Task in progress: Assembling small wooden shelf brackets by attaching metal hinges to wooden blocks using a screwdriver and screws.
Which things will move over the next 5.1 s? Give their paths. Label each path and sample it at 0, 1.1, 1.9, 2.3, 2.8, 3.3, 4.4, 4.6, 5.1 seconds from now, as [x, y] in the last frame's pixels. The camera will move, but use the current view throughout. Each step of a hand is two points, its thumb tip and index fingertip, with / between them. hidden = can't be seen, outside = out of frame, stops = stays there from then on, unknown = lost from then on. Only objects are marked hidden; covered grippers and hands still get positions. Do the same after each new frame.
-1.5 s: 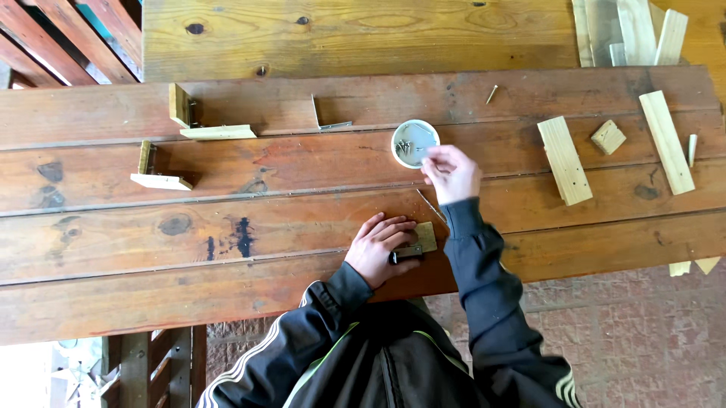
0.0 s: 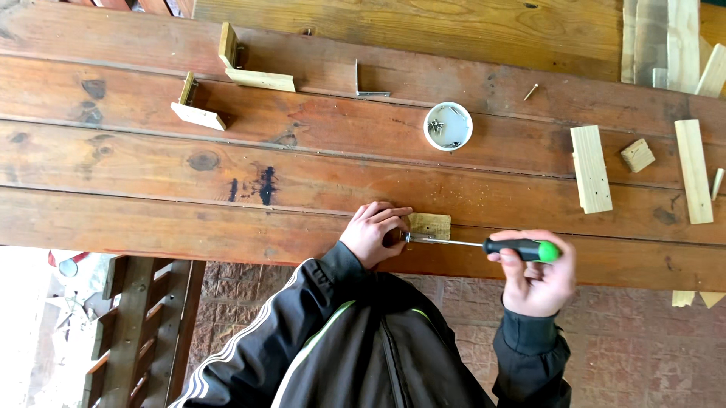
green and black screwdriver: [488, 246] [446, 246] [439, 244] [444, 243] [436, 237] [429, 234] [458, 239] [466, 239] [508, 224]
right hand: [501, 243]/[526, 227] [454, 263]/[458, 235] [442, 257]/[448, 228] [432, 255]/[457, 236] [428, 242]/[439, 210] [422, 239]/[437, 208] [445, 245]/[457, 234] [477, 256]/[456, 244] [533, 246]/[548, 236]

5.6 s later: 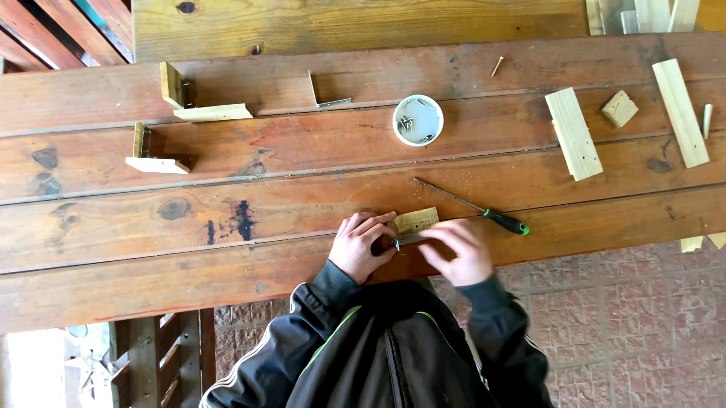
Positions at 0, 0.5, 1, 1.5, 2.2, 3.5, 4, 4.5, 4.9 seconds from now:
small wooden block with holes: [416, 223] [411, 218] [418, 225] [414, 223] [409, 231] [422, 234] [594, 155] [580, 156] [580, 156]
metal L-shaped bracket: [406, 239] [396, 242] [407, 241] [399, 237] [322, 122] [324, 109] stops
small metal screw: [397, 245] [400, 244] [420, 134] hidden hidden hidden hidden hidden hidden
left hand: [393, 250]/[391, 237] [396, 249]/[391, 237] [399, 248]/[392, 236] [395, 244]/[386, 230] [349, 240]/[347, 228] [398, 252]/[409, 215] [377, 208]/[382, 216] [400, 231]/[397, 246] [380, 232]/[376, 262]
right hand: [422, 242]/[421, 232] [404, 234]/[405, 230] [423, 142]/[421, 141] [410, 245]/[406, 235] [340, 129]/[341, 128] [431, 255]/[433, 215] [579, 175]/[615, 149] [560, 175]/[593, 156] [498, 195]/[506, 173]

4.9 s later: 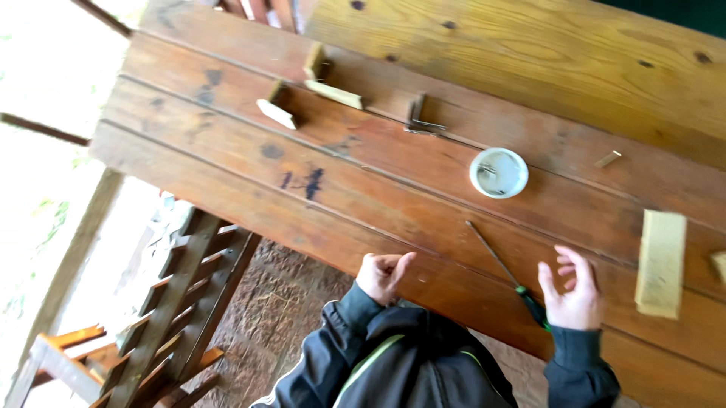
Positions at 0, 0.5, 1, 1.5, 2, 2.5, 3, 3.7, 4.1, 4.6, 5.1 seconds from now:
green and black screwdriver: [510, 278] [510, 278] [510, 278] [510, 278] [510, 278] [510, 278] [510, 278] [513, 270] [560, 284] [511, 271] [504, 270]
L-shaped wooden assembly with metal bracket: [276, 107] [276, 107] [259, 120] [273, 142] [408, 228] [433, 248] [426, 254] [432, 257] [432, 261] stops
left hand: [410, 256]/[398, 281] [293, 163]/[253, 128] [274, 108]/[248, 115] [267, 138]/[257, 129] [406, 218]/[398, 198] [412, 269]/[425, 221] [411, 273]/[426, 232] [427, 275]/[435, 223] [426, 270]/[439, 230] [424, 274]/[435, 235] [421, 274]/[434, 240]
right hand: [539, 264]/[554, 245] [514, 258]/[522, 242] [519, 262]/[525, 250] [498, 257]/[500, 245] [431, 245]/[434, 226] [443, 250]/[447, 237] [441, 259]/[441, 246] [524, 304]/[538, 276] [564, 286]/[594, 278] [511, 273]/[525, 258] [506, 274]/[518, 260]

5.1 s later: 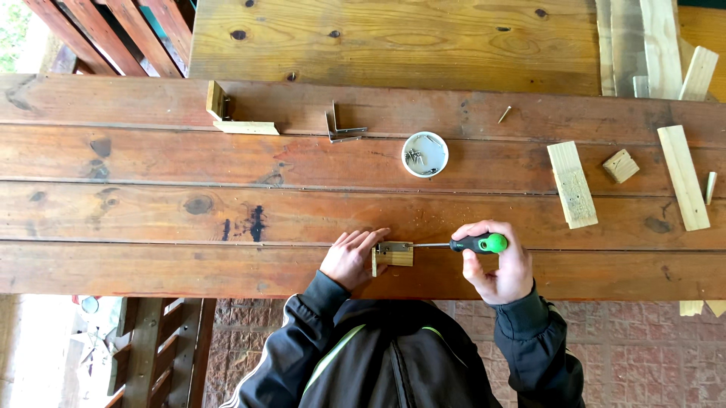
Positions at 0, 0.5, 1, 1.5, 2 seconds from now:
green and black screwdriver: [456, 245] [457, 245] [444, 237] [440, 237] [443, 227]
right hand: [458, 247]/[465, 232] [460, 246]/[466, 231] [433, 235]/[460, 196] [442, 245]/[445, 218] [457, 228]/[461, 199]

